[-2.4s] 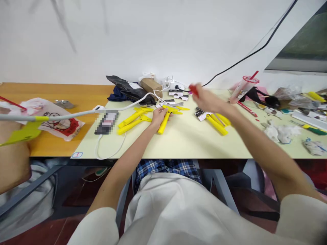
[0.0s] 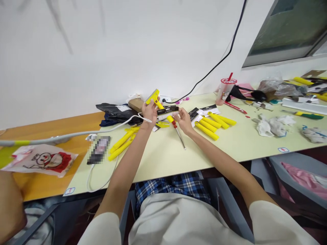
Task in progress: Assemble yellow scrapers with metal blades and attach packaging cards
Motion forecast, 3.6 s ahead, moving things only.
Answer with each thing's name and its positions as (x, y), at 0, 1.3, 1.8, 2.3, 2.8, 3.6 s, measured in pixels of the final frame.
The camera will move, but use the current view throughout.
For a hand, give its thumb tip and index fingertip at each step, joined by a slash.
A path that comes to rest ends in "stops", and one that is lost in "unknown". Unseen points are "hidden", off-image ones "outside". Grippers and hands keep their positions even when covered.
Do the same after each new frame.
red-handled screwdriver: (178, 133) (178, 133) (177, 132) (217, 131) (217, 137) (196, 132)
yellow scraper: (157, 103) (174, 132) (165, 129) (180, 141) (205, 138) (194, 135)
black and white packaging card: (168, 111) (164, 119) (155, 116) (174, 127) (192, 125) (185, 128)
left hand: (154, 98)/(151, 97) (163, 118)/(160, 120) (154, 116)/(152, 120) (174, 126)/(171, 126) (189, 127)/(187, 126) (185, 128)/(184, 127)
right hand: (172, 112)/(176, 113) (165, 117)/(167, 123) (173, 130)/(175, 125) (213, 130)/(212, 126) (212, 133)/(214, 133) (194, 135)/(198, 133)

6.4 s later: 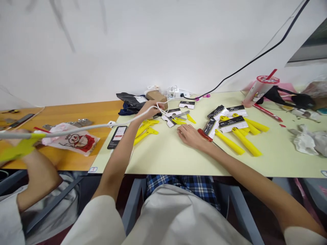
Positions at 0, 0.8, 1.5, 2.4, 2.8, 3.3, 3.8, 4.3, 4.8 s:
yellow scraper: (145, 127) (159, 124) (199, 110) (199, 118) (191, 130) (188, 136) (188, 140) (187, 140) (185, 134)
yellow clamp plate: hidden hidden (179, 122) (180, 113) (171, 113) (177, 117) (180, 121) (178, 121) (173, 113)
left hand: (164, 110)/(163, 108) (146, 123)/(143, 122) (182, 136)/(182, 136) (180, 113)/(177, 113) (172, 116)/(166, 117) (174, 114)/(169, 113) (181, 121)/(178, 119) (178, 117)/(178, 117) (168, 112)/(167, 112)
right hand: (178, 132)/(177, 132) (162, 130)/(157, 131) (193, 116)/(196, 112) (192, 115)/(197, 115) (186, 117)/(187, 120) (181, 122)/(183, 125) (180, 123)/(182, 132) (179, 123)/(184, 127) (183, 124)/(183, 121)

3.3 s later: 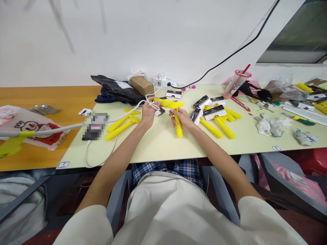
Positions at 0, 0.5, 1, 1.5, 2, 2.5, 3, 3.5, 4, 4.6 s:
yellow clamp plate: (165, 103) (169, 107) (166, 108) (160, 101) (168, 106) (170, 109) (170, 109) (171, 107) (153, 109) hidden
left hand: (162, 101)/(157, 100) (169, 107)/(166, 106) (166, 104)/(166, 104) (155, 99)/(154, 100) (166, 105)/(166, 105) (169, 107)/(168, 108) (168, 108)/(168, 108) (167, 106)/(166, 101) (160, 110)/(159, 109) unknown
right hand: (169, 109)/(171, 112) (169, 109)/(171, 119) (167, 109)/(172, 114) (171, 111)/(171, 108) (170, 109)/(172, 111) (169, 111)/(172, 113) (170, 111)/(171, 113) (172, 108)/(174, 111) stops

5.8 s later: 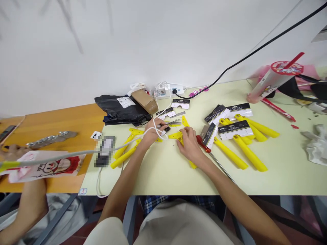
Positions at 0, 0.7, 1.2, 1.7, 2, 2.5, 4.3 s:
yellow scraper: (184, 145) (186, 142) (186, 142) (180, 139) (178, 149) (176, 153) (169, 145)
yellow clamp plate: (159, 140) (159, 138) (154, 138) (166, 135) (165, 138) (163, 139) (165, 128)
left hand: (167, 126)/(167, 126) (163, 137)/(166, 131) (158, 141)/(158, 139) (161, 135)/(160, 133) (162, 135)/(162, 132) (162, 136)/(163, 132) (167, 133)/(169, 131)
right hand: (178, 141)/(178, 132) (183, 126)/(183, 121) (180, 126)/(183, 123) (174, 138)/(178, 137) (165, 146)/(172, 145) (159, 150)/(167, 149) unknown

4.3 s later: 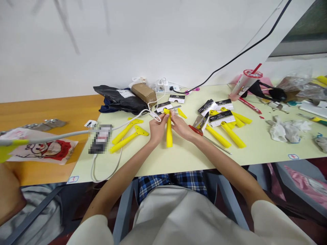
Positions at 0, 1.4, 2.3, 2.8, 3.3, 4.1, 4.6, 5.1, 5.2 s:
yellow scraper: (169, 128) (155, 123) (153, 123) (156, 125) (159, 126) stops
black and white packaging card: (164, 106) (174, 104) (169, 141) stops
metal scraper blade: hidden (165, 114) (162, 113) (161, 104) (163, 104) (165, 103) (162, 108) stops
left hand: (169, 115)/(169, 115) (153, 108)/(153, 111) (152, 109)/(151, 111) (158, 110)/(156, 113) (163, 113)/(161, 113) (163, 114)/(161, 115) (164, 115)/(163, 116) stops

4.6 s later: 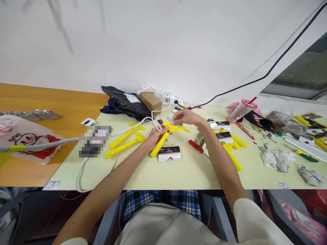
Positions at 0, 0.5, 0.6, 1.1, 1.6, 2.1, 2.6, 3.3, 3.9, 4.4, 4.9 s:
yellow scraper: (163, 138) (163, 139) (163, 139) (163, 139) (160, 135) (160, 136) (159, 135) (160, 137) (174, 139) (187, 145) (198, 138)
yellow clamp plate: hidden hidden hidden hidden hidden hidden hidden hidden (180, 123) (171, 124) hidden
metal scraper blade: (170, 120) (171, 122) (171, 122) (170, 124) hidden hidden hidden hidden hidden hidden (202, 120)
left hand: (170, 127)/(167, 127) (170, 128)/(169, 128) (170, 128)/(169, 128) (170, 128)/(167, 129) (166, 122)/(164, 124) (166, 124)/(161, 124) (165, 121)/(160, 124) (167, 123)/(163, 126) (178, 130)/(178, 123) (171, 128)/(171, 125) (167, 125)/(165, 124)
right hand: (172, 125)/(174, 124) (172, 126)/(181, 129) (172, 126)/(179, 129) (171, 126)/(174, 129) (180, 126)/(179, 127) (174, 144)/(173, 144) (185, 137)/(186, 135) (184, 135)/(186, 134) (176, 117)/(171, 120) (179, 124)/(179, 127) (199, 114)/(198, 121)

